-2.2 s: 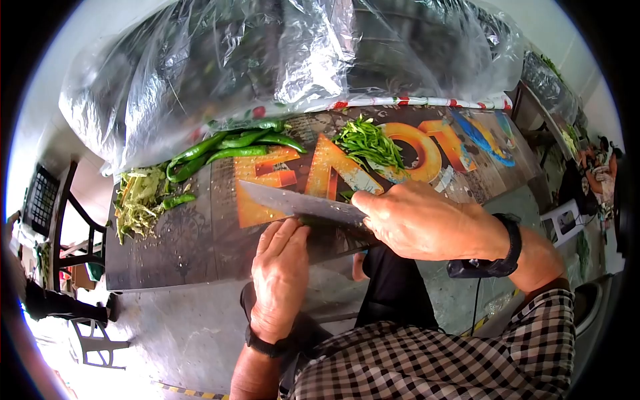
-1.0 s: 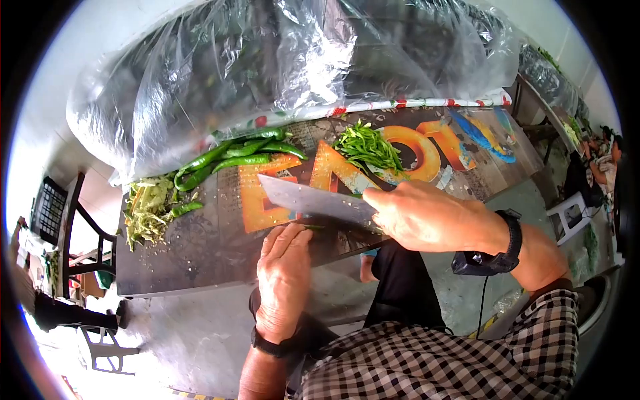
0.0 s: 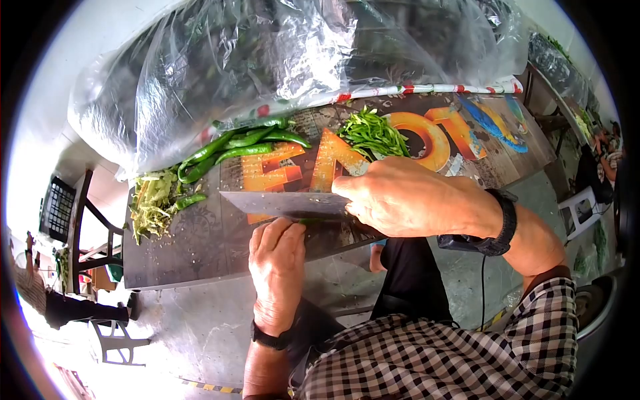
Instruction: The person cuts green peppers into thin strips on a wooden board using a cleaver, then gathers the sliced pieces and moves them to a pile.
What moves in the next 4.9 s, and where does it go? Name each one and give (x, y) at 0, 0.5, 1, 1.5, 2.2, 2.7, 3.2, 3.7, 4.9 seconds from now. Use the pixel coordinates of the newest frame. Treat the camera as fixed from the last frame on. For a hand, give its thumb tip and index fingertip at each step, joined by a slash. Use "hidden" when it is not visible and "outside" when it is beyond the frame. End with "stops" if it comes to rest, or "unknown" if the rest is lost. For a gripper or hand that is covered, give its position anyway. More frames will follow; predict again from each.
steel cleaver: (288, 204) (285, 204) (262, 203) (303, 199) (288, 202) (259, 200) (309, 167) (348, 126) (343, 164)
short green pepper piece: (190, 201) (190, 201) (190, 201) (190, 201) (190, 201) (190, 201) (190, 201) (190, 201) (265, 198)
left hand: (299, 237)/(300, 227) (298, 237)/(302, 225) (295, 231)/(297, 223) (292, 231)/(297, 222) (289, 228)/(288, 223) (289, 226)/(288, 224) (250, 231)/(256, 219) (259, 230)/(264, 218) (248, 213)/(249, 193)
right hand: (354, 203)/(362, 203) (351, 201)/(358, 200) (313, 204)/(315, 196) (363, 205)/(368, 196) (351, 201)/(358, 202) (316, 204)/(320, 199) (373, 184)/(381, 183) (394, 138)/(396, 133) (403, 179)/(409, 174)

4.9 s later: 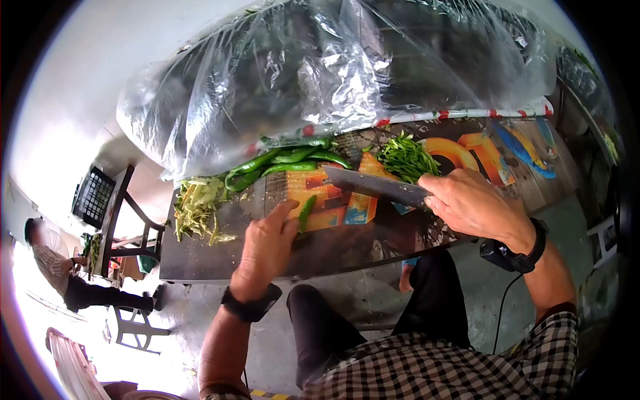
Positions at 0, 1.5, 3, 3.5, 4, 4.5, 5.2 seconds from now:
steel cleaver: (378, 187) (379, 187) (347, 223) (363, 207) (354, 221) (357, 206) (340, 217)
short green pepper piece: (306, 212) (374, 230) (372, 235) stops
left hand: (289, 224)/(292, 206) (368, 249)/(375, 237) (370, 262)/(375, 241) (369, 262)/(376, 240) (370, 261)/(376, 241) (367, 258)/(373, 242) (366, 257)/(371, 241)
right hand: (431, 203)/(437, 199) (433, 202)/(433, 200) (409, 233)/(410, 227) (416, 223)/(421, 219) (415, 239)/(416, 231) (414, 223)/(416, 218) (401, 238)/(404, 230)

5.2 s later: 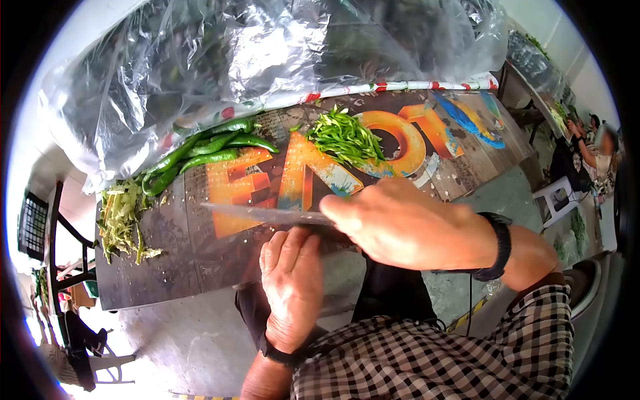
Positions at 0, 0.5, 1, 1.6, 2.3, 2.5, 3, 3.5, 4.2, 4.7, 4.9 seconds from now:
steel cleaver: (272, 214) (308, 185) (276, 217) (255, 225) (304, 186) (299, 180) (288, 208) (283, 215) (285, 212) (249, 211) (258, 213)
right hand: (349, 230)/(352, 221) (377, 201)/(377, 193) (354, 231)/(356, 223) (332, 239)/(327, 227) (370, 201)/(368, 193) (368, 200)/(367, 194) (357, 220)/(360, 214) (361, 226)/(361, 218) (359, 231)/(364, 224) (325, 229)/(321, 216) (335, 233)/(331, 219)

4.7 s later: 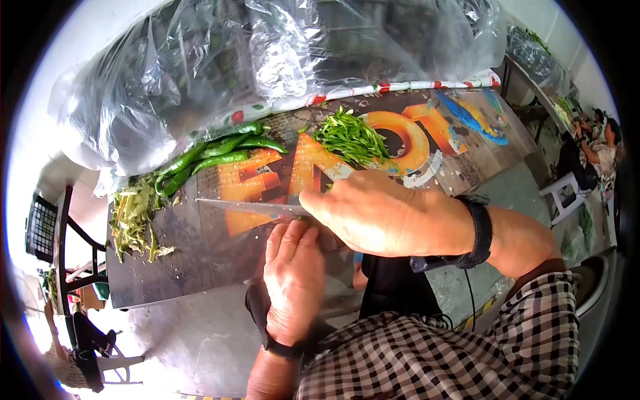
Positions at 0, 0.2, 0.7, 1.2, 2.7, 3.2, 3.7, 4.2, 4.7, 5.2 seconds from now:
steel cleaver: (260, 207) (268, 209) (271, 207) (269, 207) (282, 207) (258, 209) (287, 198) (286, 202) (280, 207) (246, 210)
right hand: (333, 223)/(329, 210) (342, 227)/(338, 213) (339, 225)/(338, 210) (339, 225)/(341, 215) (358, 223)/(362, 213) (326, 224)/(323, 211) (356, 212)/(359, 209) (356, 214)/(361, 209) (352, 226)/(355, 214) (312, 219)/(312, 209)

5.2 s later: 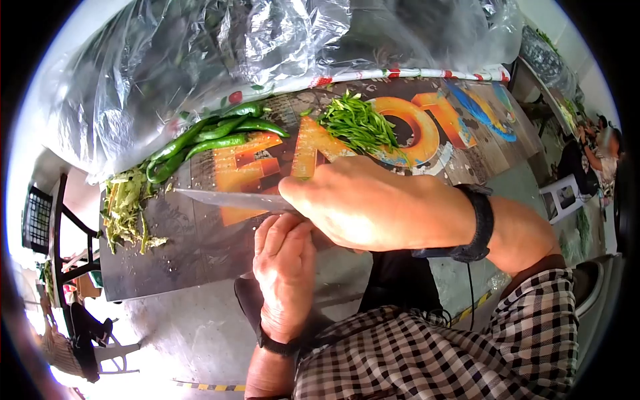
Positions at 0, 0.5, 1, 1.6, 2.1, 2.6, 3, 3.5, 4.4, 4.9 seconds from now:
steel cleaver: (243, 201) (290, 190) (284, 197) (289, 186) (281, 205) (263, 205) (278, 201) (290, 202) (293, 202) (278, 204)
short green pepper piece: (307, 216) (304, 217) (302, 218) (304, 216) (294, 221) (297, 223) (298, 224) (301, 226) hidden hidden
left hand: (303, 236)/(307, 224) (302, 237)/(308, 226) (301, 237)/(306, 225) (302, 235)/(307, 225) (289, 240)/(291, 227) (289, 237)/(293, 225) stops
right hand: (316, 213)/(317, 202) (365, 206)/(371, 203) (355, 217)/(364, 201) (360, 207)/(367, 203) (360, 225)/(366, 217) (347, 230)/(349, 214) (357, 220)/(361, 212) (363, 220)/(368, 215) (371, 224)/(373, 217) (349, 224)/(358, 215)

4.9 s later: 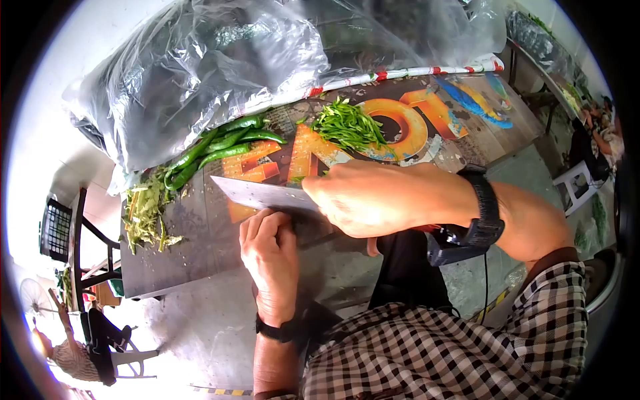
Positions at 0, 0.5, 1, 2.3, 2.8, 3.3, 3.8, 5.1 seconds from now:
steel cleaver: (270, 196) (292, 191) (278, 195) (310, 167) (301, 188) (311, 175) (353, 127) (356, 144)
left hand: (285, 226)/(285, 218) (283, 225)/(284, 217) (281, 226)/(280, 218) (279, 222)/(279, 217) (265, 227)/(265, 218) (264, 232)/(265, 224) (275, 228)/(276, 221) (225, 160)/(224, 148)
right hand: (332, 211)/(341, 204) (355, 202)/(354, 195) (348, 204)/(354, 200) (369, 188)/(379, 187) (368, 205)/(378, 199) (374, 186)/(372, 188) (406, 147)/(412, 154) (411, 155)/(416, 148)

